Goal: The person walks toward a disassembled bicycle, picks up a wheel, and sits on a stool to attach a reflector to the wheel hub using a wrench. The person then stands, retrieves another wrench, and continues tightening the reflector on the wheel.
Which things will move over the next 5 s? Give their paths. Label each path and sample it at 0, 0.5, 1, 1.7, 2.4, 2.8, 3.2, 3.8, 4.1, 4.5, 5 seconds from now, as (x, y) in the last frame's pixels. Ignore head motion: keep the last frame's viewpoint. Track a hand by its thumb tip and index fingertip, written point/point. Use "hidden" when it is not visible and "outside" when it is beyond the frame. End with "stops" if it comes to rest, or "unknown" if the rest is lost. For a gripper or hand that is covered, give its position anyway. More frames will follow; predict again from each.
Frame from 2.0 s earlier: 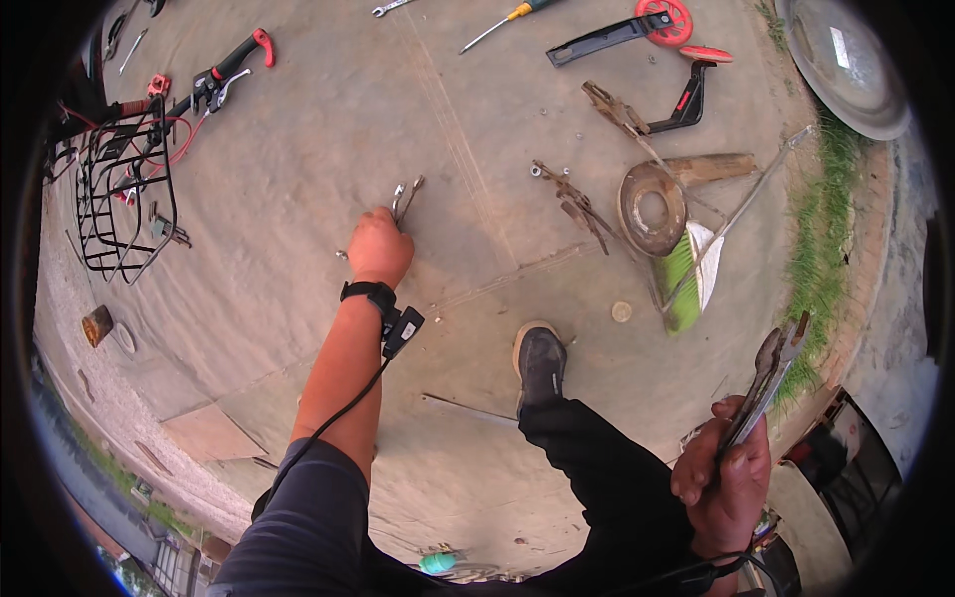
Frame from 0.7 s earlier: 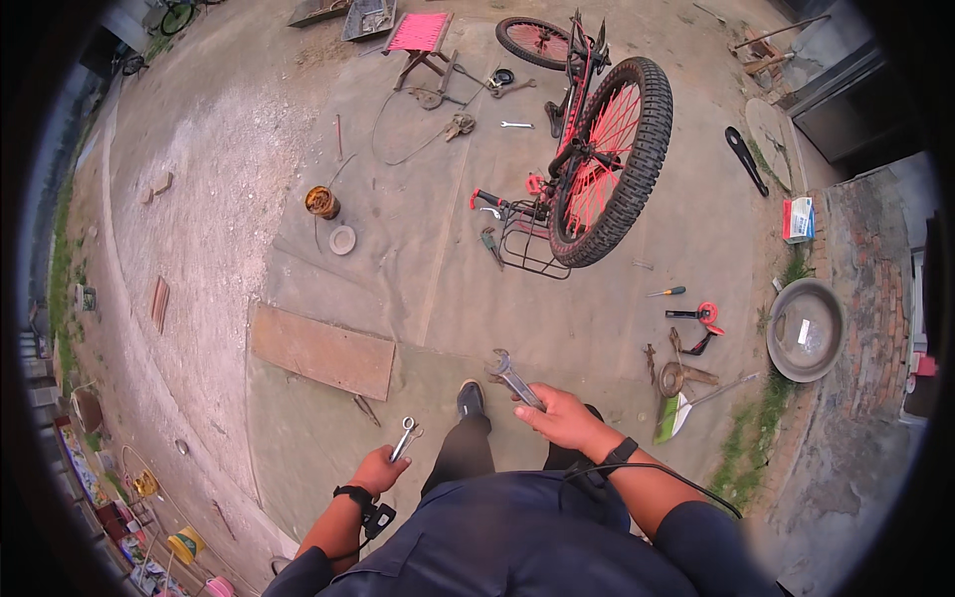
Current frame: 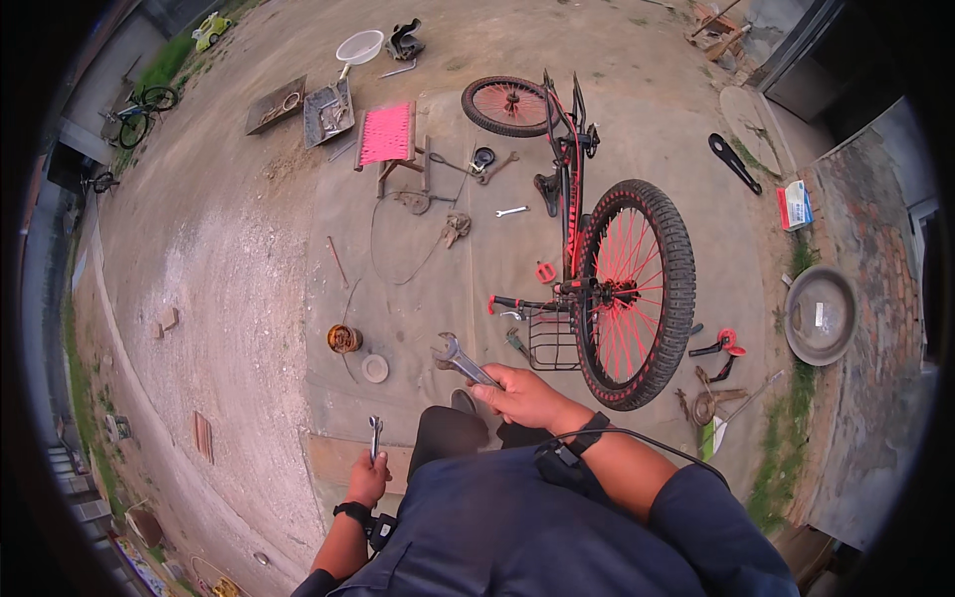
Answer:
silver combination wrench: (373, 440) (343, 267) (415, 142) (502, 83) (492, 135) (497, 144) (499, 144) (499, 149) (510, 130) (514, 44) (459, 80)
small rusty open-end wrench: hidden hidden hidden (512, 65) (501, 127) (505, 138) (504, 132) (496, 127) (502, 111) (493, 135) (481, 184)
pair of large open-end wrenches, silver and rusty: (466, 364) (487, 196) (530, 116) (542, 99) (496, 178) (497, 202) (506, 212) stops
left hand: (384, 454)/(381, 462) (342, 271)/(337, 277) (418, 133)/(410, 139) (504, 74)/(501, 80) (492, 130)/(486, 132) (497, 139)/(495, 136) (495, 134)/(497, 131) (484, 133)/(487, 135) (491, 113)/(496, 119) (516, 37)/(519, 47) (465, 79)/(461, 84)
right hand: (474, 387)/(471, 388) (479, 217)/(472, 224) (519, 125)/(515, 132) (529, 96)/(523, 107) (485, 172)/(480, 176) (488, 198)/(483, 201) (495, 212)/(500, 218) (494, 128)/(502, 136) (502, 117)/(503, 120) (508, 137)/(507, 142) (493, 182)/(491, 188)

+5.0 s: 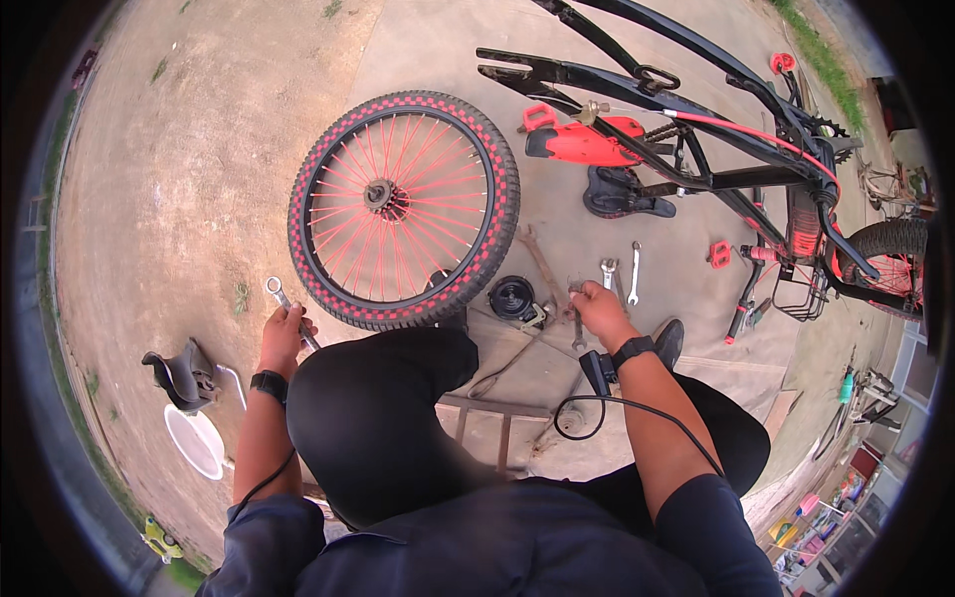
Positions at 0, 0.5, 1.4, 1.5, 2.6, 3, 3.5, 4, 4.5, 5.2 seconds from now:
bicycle wheel with red spokes: (400, 209) (401, 212) (352, 175) (349, 173) (503, 239) (501, 240) (499, 250) (455, 257) (433, 253) (452, 228)
silver combination wrench: (293, 313) (322, 342) (228, 225) (228, 211) (410, 186) (377, 195) (364, 209) (375, 181) stops
small rusty open-end wrench: (577, 321) (574, 306) (568, 278) stops
left hand: (296, 303)/(305, 313) (326, 312)/(333, 328) (226, 186)/(232, 209) (227, 174)/(232, 199) (325, 243)/(351, 251) (321, 240)/(330, 244) (339, 229)/(337, 222) (306, 206)/(297, 171) (412, 225)/(362, 127) (415, 208)/(341, 114)
right hand: (571, 294)/(574, 298) (536, 263)/(552, 248) (459, 238)/(472, 228) (461, 243)/(469, 233) (478, 378)/(515, 299) (506, 381)/(534, 288) (512, 410)/(531, 296) (470, 420)/(504, 286) (556, 290)/(556, 296) (569, 290)/(573, 289)

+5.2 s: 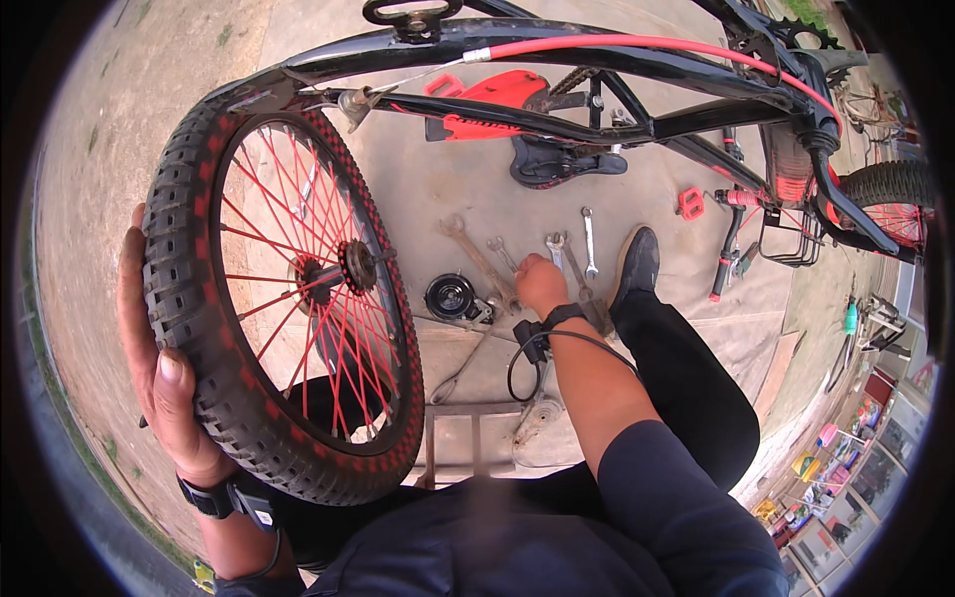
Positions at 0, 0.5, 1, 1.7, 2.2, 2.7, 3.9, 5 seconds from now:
bicycle wheel with red spokes: (289, 290) (268, 281) (240, 277) (218, 320) (221, 321) (223, 322) (224, 311) (220, 320)
small rusty open-end wrench: (506, 258) (509, 261) (505, 262) (409, 289) (384, 318) (382, 317) (390, 266) (391, 299)
right hand: (518, 272)/(524, 269) (518, 276)/(532, 269) (514, 275)/(522, 267) (432, 302)/(426, 278) (400, 323)/(388, 288) (391, 317)/(380, 289) (405, 272)/(403, 255) (400, 304)/(404, 288)

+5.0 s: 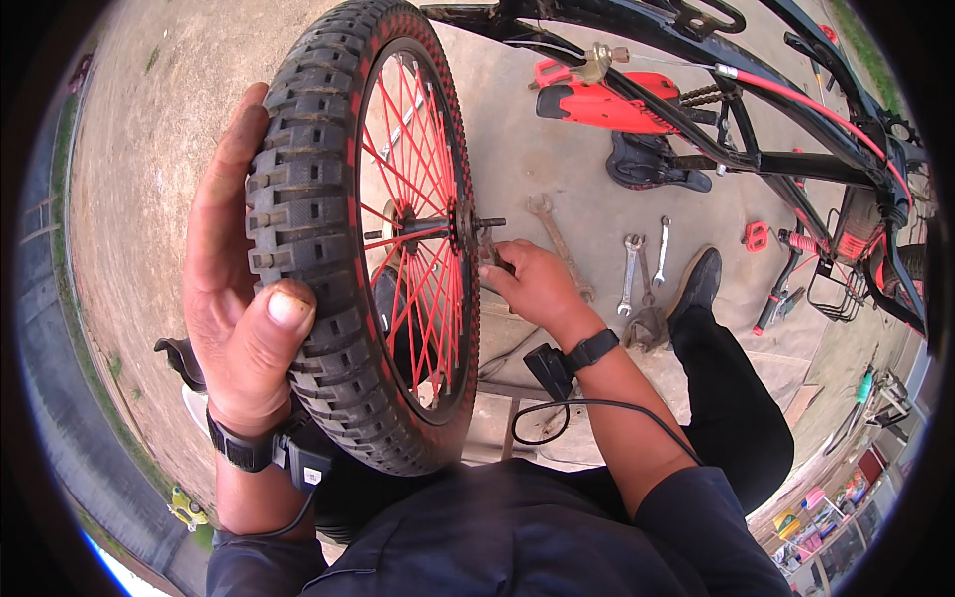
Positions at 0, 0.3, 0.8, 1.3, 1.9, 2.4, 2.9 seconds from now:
bicycle wheel with red spokes: (367, 236) (369, 236) (374, 231) (376, 233) hidden hidden (403, 227)
small rusty open-end wrench: (495, 263) (497, 267) (500, 279) (502, 280) (499, 277) (496, 262) (541, 249)
right hand: (487, 270)/(490, 255) (484, 272)/(487, 257) (479, 278)/(487, 277) (482, 279)/(485, 276) (481, 272)/(479, 265) (485, 264)/(481, 250) (531, 247)/(531, 255)

